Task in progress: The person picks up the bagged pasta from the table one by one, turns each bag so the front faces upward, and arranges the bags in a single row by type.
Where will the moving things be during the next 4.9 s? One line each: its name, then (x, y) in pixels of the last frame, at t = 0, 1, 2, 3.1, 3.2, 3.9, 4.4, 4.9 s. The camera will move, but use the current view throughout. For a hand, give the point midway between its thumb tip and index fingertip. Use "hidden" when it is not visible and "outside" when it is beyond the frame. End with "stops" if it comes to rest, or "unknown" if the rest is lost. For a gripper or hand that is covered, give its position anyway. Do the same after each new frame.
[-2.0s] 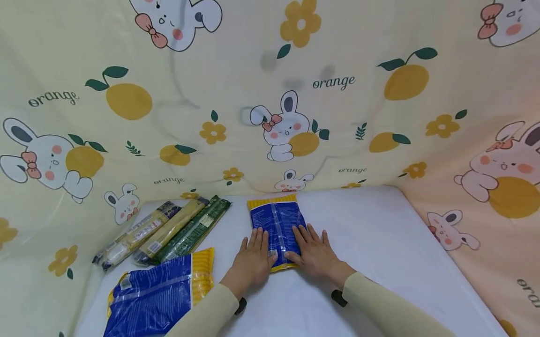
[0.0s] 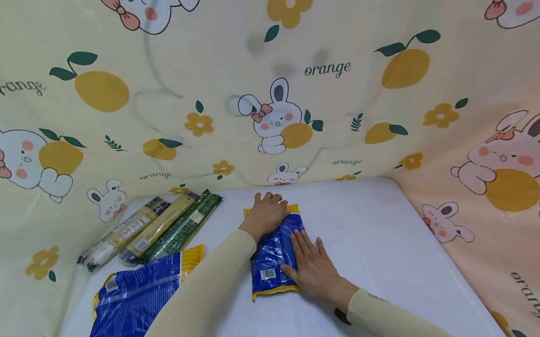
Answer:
blue and yellow pasta bag: (275, 251) (278, 252) (276, 252) (280, 250) (281, 250) (298, 234) stops
left hand: (292, 208) (301, 210) (296, 203) (292, 199) (292, 198) (287, 183) (278, 187) (274, 189)
right hand: (291, 251) (293, 252) (292, 255) (326, 274) (326, 273) (346, 254) (335, 251) (329, 250)

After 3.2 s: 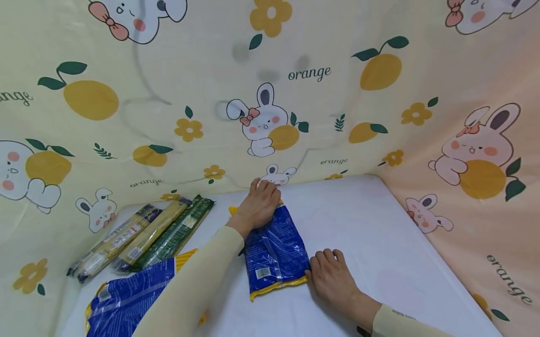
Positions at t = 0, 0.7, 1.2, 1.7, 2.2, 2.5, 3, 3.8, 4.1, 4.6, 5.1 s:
blue and yellow pasta bag: (273, 248) (289, 231) (291, 230) (288, 232) (284, 234) (282, 234) (279, 232) (270, 235) (264, 236) (261, 241) (264, 243)
left hand: (282, 198) (277, 183) (268, 187) (264, 190) (258, 191) (257, 193) (262, 196) (255, 202) (249, 204) (242, 208) (242, 208)
right hand: (317, 268) (335, 247) (325, 245) (318, 243) (308, 249) (302, 249) (299, 250) (278, 262) (268, 266) (270, 263) (286, 259)

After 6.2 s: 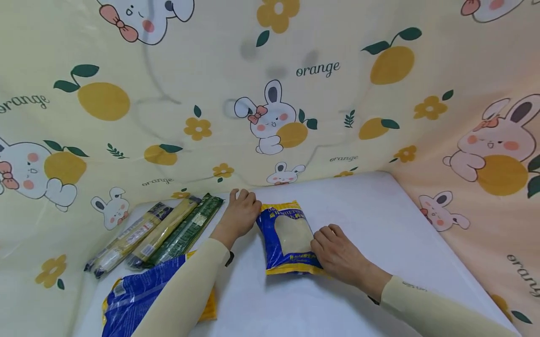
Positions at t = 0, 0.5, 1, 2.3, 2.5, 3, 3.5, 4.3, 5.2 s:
blue and yellow pasta bag: (288, 238) (284, 245) (286, 247) (288, 241) (288, 241) (287, 241) (289, 240) hidden (348, 219)
left hand: (261, 209) (259, 211) (291, 238) (299, 244) (296, 245) (290, 251) (250, 261) (192, 276) (193, 275)
right hand: (322, 248) (309, 261) (308, 243) (303, 240) (303, 240) (295, 239) (275, 240) unknown

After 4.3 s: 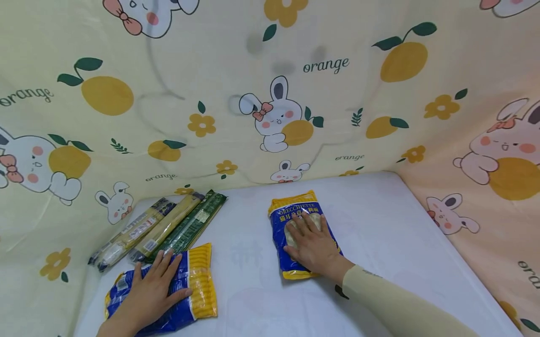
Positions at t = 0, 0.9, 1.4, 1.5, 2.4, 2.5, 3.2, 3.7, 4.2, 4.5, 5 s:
blue and yellow pasta bag: hidden (353, 220) (381, 211) (383, 210) hidden hidden (390, 213) stops
blue and yellow pasta bag: (161, 291) (162, 292) (164, 293) (167, 293) (208, 286) (214, 284) (255, 254) (260, 252) (257, 252) (254, 253) (262, 256)
left hand: (194, 273) (195, 272) (200, 274) (203, 274) (246, 267) (252, 264) (290, 239) (268, 231) (264, 237) (264, 239) (272, 244)

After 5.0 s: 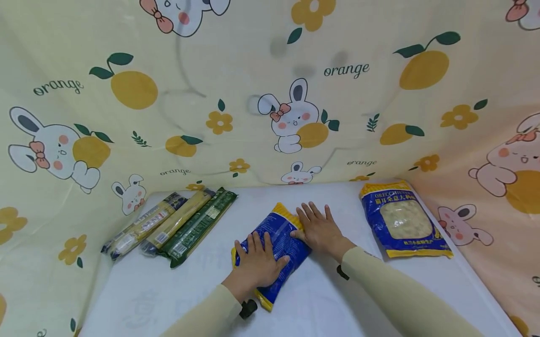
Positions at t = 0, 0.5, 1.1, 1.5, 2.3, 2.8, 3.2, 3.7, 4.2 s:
blue and yellow pasta bag: (272, 255) (278, 254) (289, 255) (289, 254) (285, 257) stops
left hand: (281, 244) (270, 240) (293, 259) (289, 252) (285, 238) (313, 209) (312, 214) (310, 216) (302, 208)
right hand: (299, 220) (295, 249) (297, 233) (296, 242) (310, 267) (317, 274) (317, 276) (322, 279) (321, 274)

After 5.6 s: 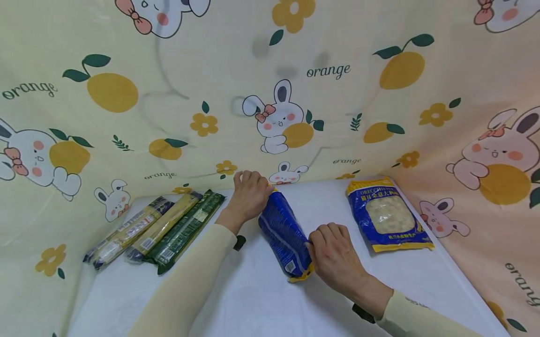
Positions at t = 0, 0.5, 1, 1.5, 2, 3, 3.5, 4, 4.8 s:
blue and yellow pasta bag: (284, 235) (281, 236) (266, 233) (258, 237) (255, 242) (247, 257) (241, 264) (242, 265) (267, 248)
left hand: (273, 188) (269, 192) (252, 198) (241, 202) (236, 206) (218, 224) (212, 232) (246, 245) (280, 245)
right hand: (315, 244) (307, 246) (286, 257) (270, 264) (263, 268) (246, 290) (257, 264) (253, 270) (285, 255)

